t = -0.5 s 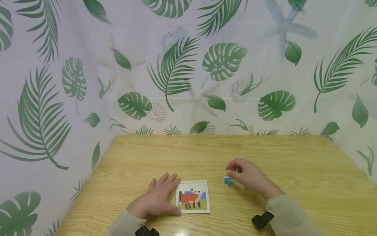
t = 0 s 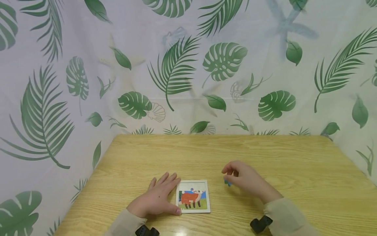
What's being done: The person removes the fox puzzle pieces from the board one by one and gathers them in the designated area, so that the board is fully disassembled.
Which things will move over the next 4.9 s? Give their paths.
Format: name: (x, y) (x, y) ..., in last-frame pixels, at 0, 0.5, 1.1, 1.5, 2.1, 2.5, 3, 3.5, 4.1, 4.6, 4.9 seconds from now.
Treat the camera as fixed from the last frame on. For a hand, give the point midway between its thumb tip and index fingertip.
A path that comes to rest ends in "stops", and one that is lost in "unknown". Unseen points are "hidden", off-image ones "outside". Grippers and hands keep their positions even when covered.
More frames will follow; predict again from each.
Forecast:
blue and white fox chest puzzle piece: (201, 195) (201, 195) (201, 195) (201, 195) (201, 195) (201, 196) (201, 196) (202, 195) (202, 194) (208, 192) (216, 191)
right hand: (226, 170) (217, 178) (209, 183) (207, 187) (207, 190) (207, 190) (207, 190) (208, 187) (210, 185) (215, 182) (222, 181)

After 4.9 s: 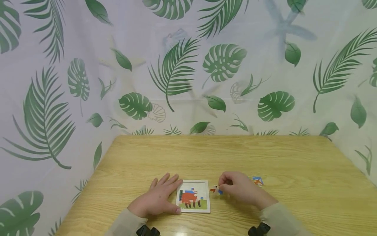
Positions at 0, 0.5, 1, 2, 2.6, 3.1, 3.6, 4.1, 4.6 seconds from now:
blue and white fox chest puzzle piece: (216, 191) (232, 190) (248, 192) (266, 195) (262, 193) stops
right hand: (223, 181) (236, 180) (250, 182) (266, 184) (261, 183) (261, 183) (261, 183) (261, 181) (259, 179)

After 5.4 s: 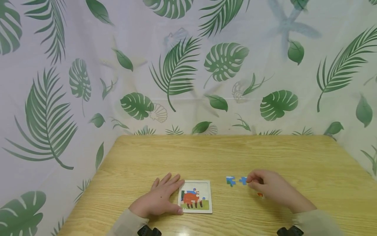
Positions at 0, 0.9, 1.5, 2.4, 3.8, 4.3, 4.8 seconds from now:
right hand: (247, 178) (222, 179) (206, 184) (200, 188) (201, 185) (203, 182) (205, 181)

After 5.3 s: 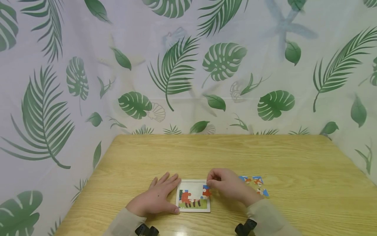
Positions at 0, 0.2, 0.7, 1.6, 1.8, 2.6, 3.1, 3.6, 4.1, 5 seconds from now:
red and blue fox back puzzle piece: (206, 191) (212, 191) (226, 189) (246, 191) (247, 192) stops
right hand: (212, 177) (216, 177) (229, 175) (246, 177) (245, 177) (245, 181) (245, 181) (245, 182) (245, 182) (245, 177)

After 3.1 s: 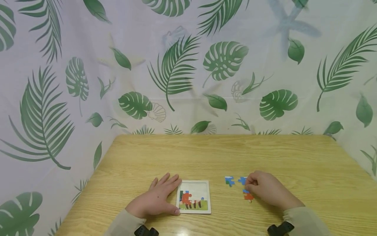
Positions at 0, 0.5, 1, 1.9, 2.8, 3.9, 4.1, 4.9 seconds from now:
right hand: (246, 182) (247, 183) (247, 183) (246, 178) (233, 176) (211, 181) (207, 182) (196, 184)

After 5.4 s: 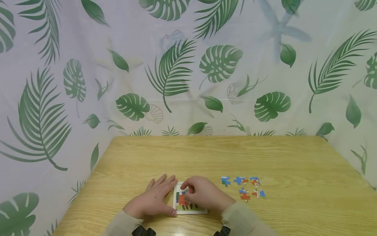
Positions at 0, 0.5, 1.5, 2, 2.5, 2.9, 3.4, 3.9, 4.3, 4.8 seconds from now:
dark green and red fox puzzle piece: (181, 197) (181, 197) (181, 197) (181, 196) (181, 196) (183, 193) (194, 188) (200, 185) (205, 185) (212, 185)
right hand: (189, 186) (187, 191) (188, 193) (188, 192) (190, 188) (192, 184) (202, 179) (207, 177) (212, 176) (218, 176)

